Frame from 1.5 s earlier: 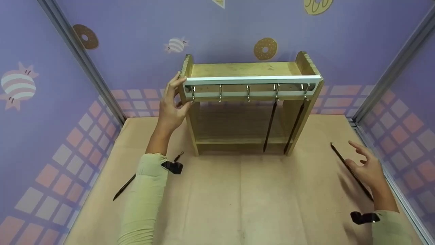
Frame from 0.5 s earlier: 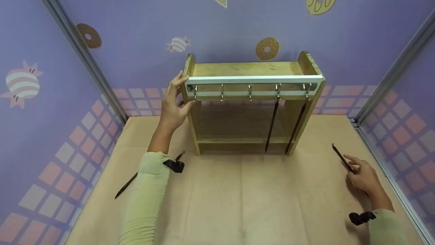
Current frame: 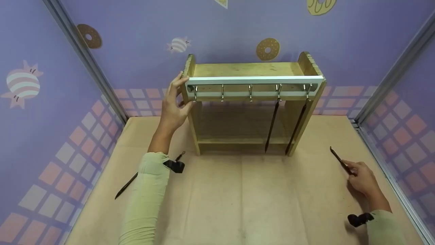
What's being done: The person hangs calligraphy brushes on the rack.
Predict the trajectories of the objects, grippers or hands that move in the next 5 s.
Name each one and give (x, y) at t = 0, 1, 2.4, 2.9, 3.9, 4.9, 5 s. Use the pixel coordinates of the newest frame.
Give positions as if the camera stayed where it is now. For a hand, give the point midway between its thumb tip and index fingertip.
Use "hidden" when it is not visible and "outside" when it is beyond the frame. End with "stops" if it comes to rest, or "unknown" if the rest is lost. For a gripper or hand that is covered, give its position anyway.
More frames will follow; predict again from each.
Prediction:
dark brown calligraphy brush: (350, 171) (347, 169) (340, 163) (335, 162) (313, 161) (279, 153) (276, 152)
right hand: (344, 165) (344, 166) (333, 157) (329, 158) (307, 155) (273, 148) (270, 147)

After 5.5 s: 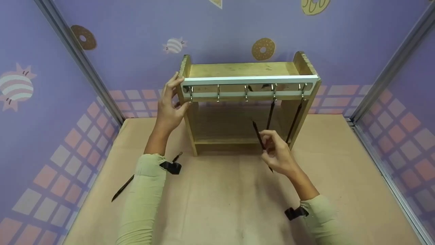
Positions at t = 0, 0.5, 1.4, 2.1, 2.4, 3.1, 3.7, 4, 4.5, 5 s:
dark brown calligraphy brush: (262, 145) (257, 138) (254, 137) (255, 136) (255, 135) (252, 135) (248, 135) (244, 133) (243, 128) (244, 127)
right hand: (259, 141) (255, 133) (251, 129) (252, 127) (252, 126) (250, 128) (245, 134) stops

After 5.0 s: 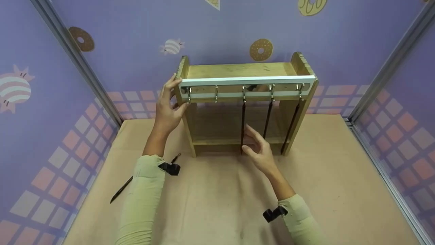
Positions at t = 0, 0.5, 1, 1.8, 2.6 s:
right hand: (242, 134) (253, 138) (287, 141) (324, 114) unknown

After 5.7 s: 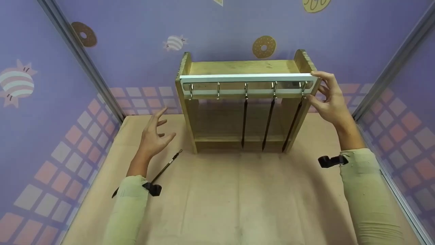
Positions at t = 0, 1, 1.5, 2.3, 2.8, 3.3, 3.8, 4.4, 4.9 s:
dark brown calligraphy brush: (134, 172) (134, 172) (134, 172) (137, 169) (137, 170) (139, 169) (136, 167) (137, 165) (142, 164)
left hand: (169, 118) (144, 153) (137, 160) (139, 164) (136, 167) (136, 168) (134, 167) (134, 164) (140, 163)

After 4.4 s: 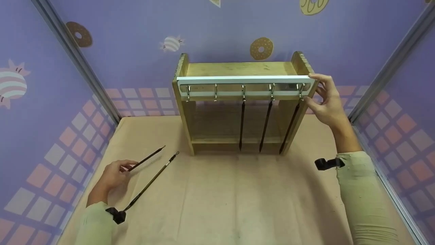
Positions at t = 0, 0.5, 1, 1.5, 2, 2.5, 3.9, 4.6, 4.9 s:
dark brown calligraphy brush: (133, 167) (138, 167) (145, 163) (155, 161) (171, 158) (190, 156) (209, 136) stops
left hand: (130, 167) (136, 165) (145, 161) (156, 157) (173, 155) (191, 153) (206, 141) stops

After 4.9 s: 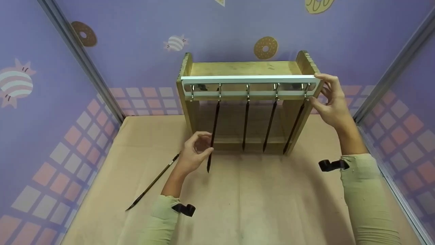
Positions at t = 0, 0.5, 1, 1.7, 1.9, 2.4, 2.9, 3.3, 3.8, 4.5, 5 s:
dark brown calligraphy brush: (213, 137) (213, 137) (214, 138) (216, 133) (217, 132) (219, 131) (222, 126) stops
left hand: (211, 140) (210, 139) (212, 140) (213, 137) (214, 136) (216, 134) (216, 133) (213, 136) (199, 144) (171, 152) (154, 162)

